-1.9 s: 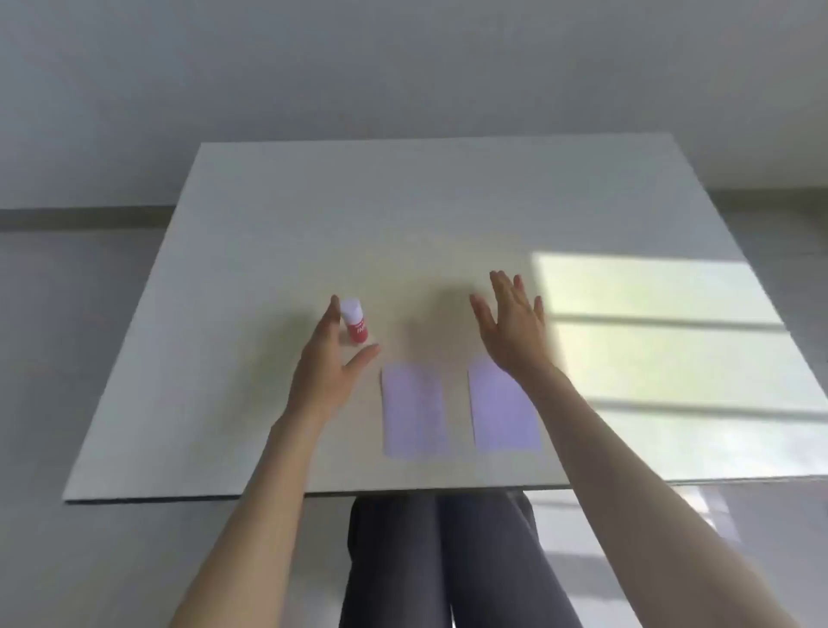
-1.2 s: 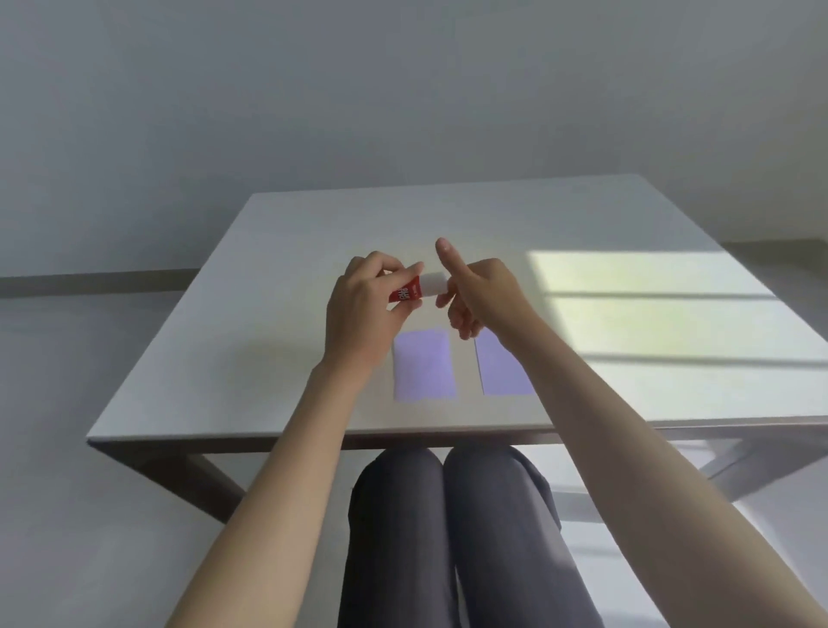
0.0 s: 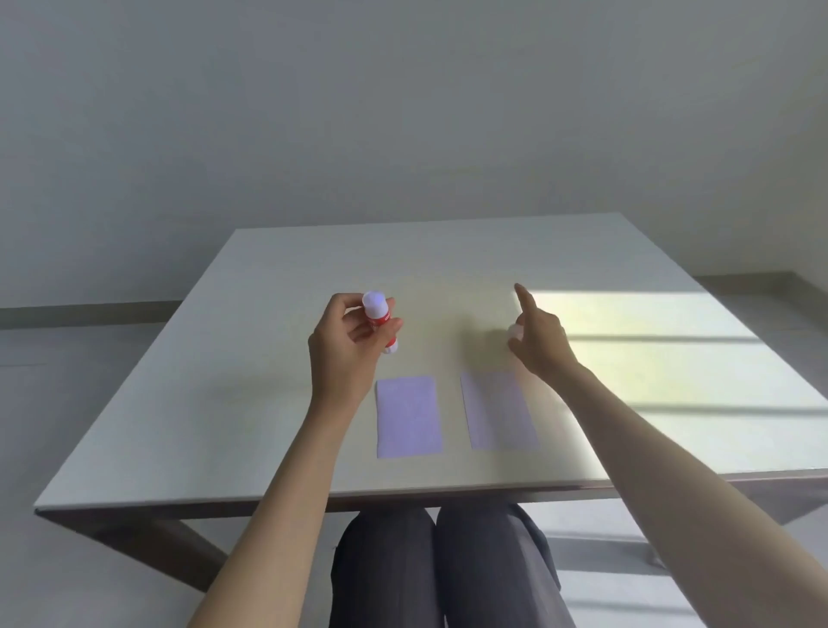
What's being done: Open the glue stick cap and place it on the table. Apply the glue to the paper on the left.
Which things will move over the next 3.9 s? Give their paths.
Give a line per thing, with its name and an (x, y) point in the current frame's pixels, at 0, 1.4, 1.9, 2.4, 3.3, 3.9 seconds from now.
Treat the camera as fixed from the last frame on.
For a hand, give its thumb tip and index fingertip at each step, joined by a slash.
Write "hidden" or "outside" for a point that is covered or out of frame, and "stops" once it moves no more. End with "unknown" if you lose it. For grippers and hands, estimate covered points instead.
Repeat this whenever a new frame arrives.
red glue stick: (382, 321) (412, 334) (419, 343) (426, 361) (428, 380) (451, 407)
left hand: (396, 321)/(380, 307) (412, 320)/(414, 315) (416, 330)/(430, 315) (396, 432)/(369, 350) (398, 445)/(382, 364) (398, 448)/(390, 372)
right hand: (518, 338)/(520, 286) (436, 337)/(424, 362) (440, 324)/(409, 345) (429, 354)/(430, 361) (427, 379)/(428, 381) (444, 406)/(448, 404)

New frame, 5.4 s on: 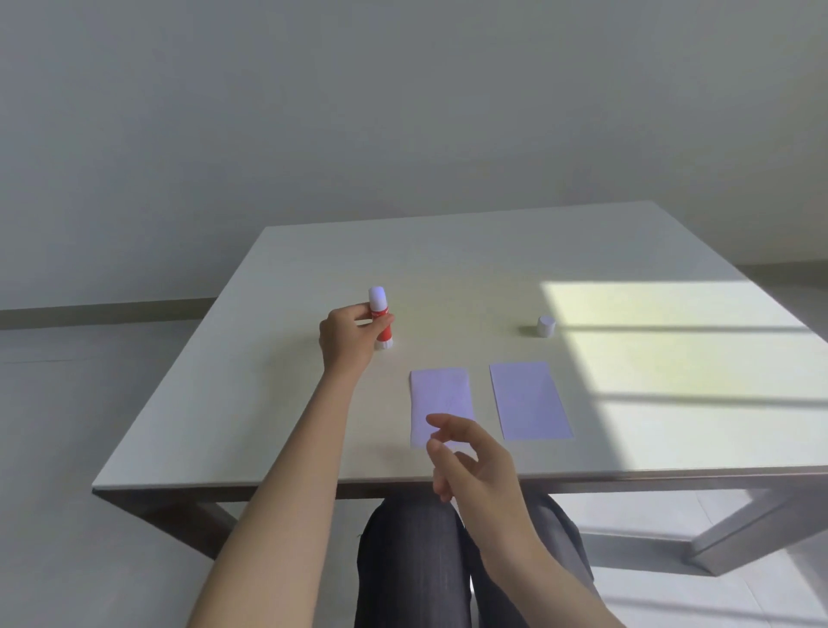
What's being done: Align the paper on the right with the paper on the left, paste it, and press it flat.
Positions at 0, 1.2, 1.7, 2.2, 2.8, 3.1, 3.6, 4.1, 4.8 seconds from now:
purple paper with markings on one side: (441, 401) (489, 349) (532, 372) (531, 393) (533, 399) (530, 400) (526, 401) (506, 396) (477, 393)
left hand: (390, 313)/(388, 323) (453, 363)/(460, 369) (496, 385)/(499, 385) (498, 394)/(474, 377) (496, 402)/(487, 389) (499, 399)/(478, 382) (494, 398)/(474, 372) (466, 403)/(446, 361) (462, 415)/(454, 370)
right hand: (429, 442)/(422, 421) (542, 381)/(532, 385) (572, 401)/(565, 407) (570, 416)/(571, 426) (573, 419)/(575, 427) (567, 416)/(567, 401) (558, 411)/(559, 402) (530, 412)/(541, 408) (483, 411)/(502, 366)

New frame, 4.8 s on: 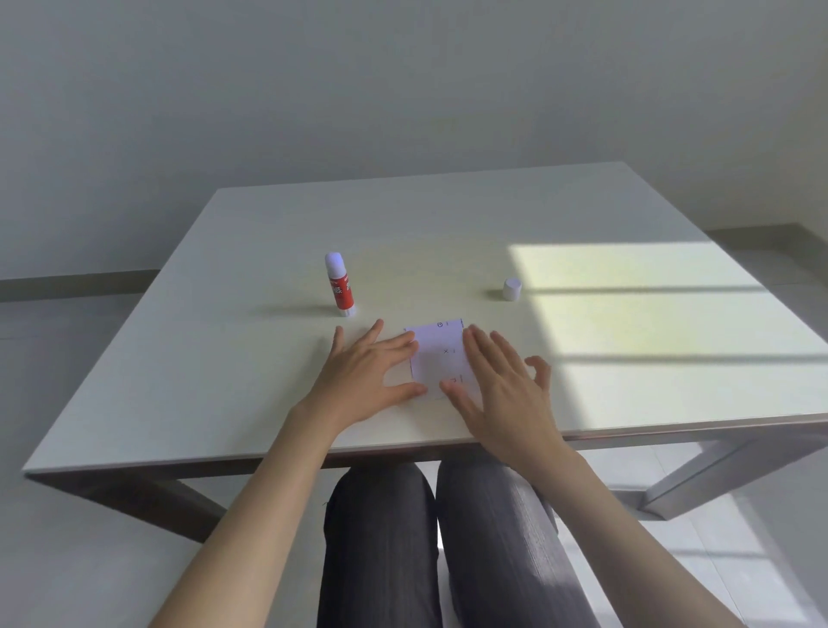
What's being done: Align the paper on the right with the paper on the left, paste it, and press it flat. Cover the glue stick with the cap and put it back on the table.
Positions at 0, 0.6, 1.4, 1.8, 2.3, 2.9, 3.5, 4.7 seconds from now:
red glue stick: (340, 286) (340, 286) (340, 286) (340, 286) (340, 286) (397, 286) (422, 280) (381, 283)
left hand: (424, 381)/(418, 336) (425, 383)/(417, 333) (424, 383)/(417, 333) (422, 384)/(417, 334) (384, 340)/(374, 305) (406, 279)/(412, 278) (431, 271)/(433, 266) (404, 289)/(386, 286)
right hand: (444, 377)/(465, 330) (424, 425)/(416, 364) (424, 435)/(416, 367) (420, 422)/(412, 358) (449, 356)/(452, 305) (500, 308)/(483, 317) (431, 312)/(448, 299) (494, 296)/(503, 257)

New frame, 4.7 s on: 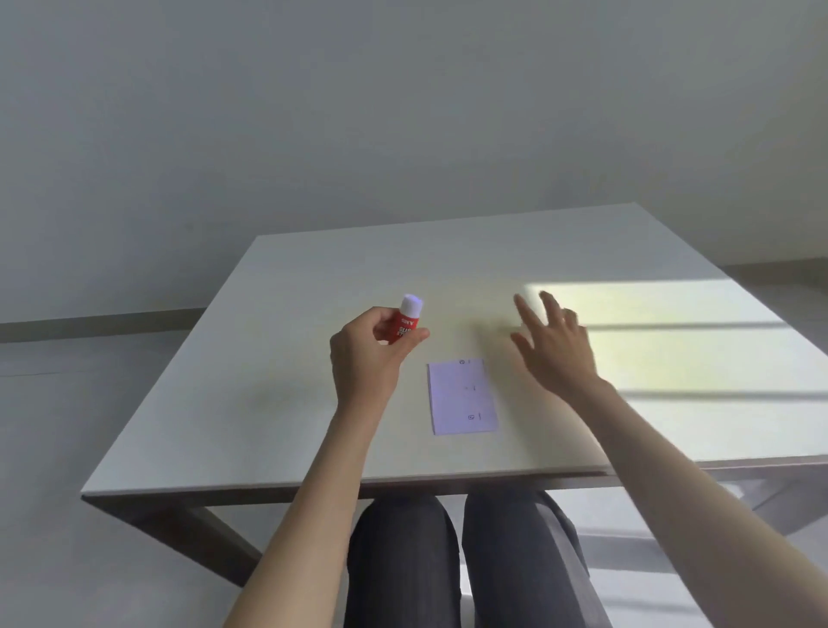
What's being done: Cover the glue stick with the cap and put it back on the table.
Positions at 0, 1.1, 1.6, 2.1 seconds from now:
red glue stick: (406, 321) (416, 340) (382, 311) (385, 326)
white glue stick cap: hidden (444, 324) (378, 286) (381, 305)
left hand: (427, 327)/(411, 324) (438, 342)/(426, 323) (394, 308)/(380, 313) (397, 328)/(383, 328)
right hand: (513, 333)/(520, 296) (444, 327)/(446, 319) (478, 319)/(496, 345) (488, 328)/(504, 345)

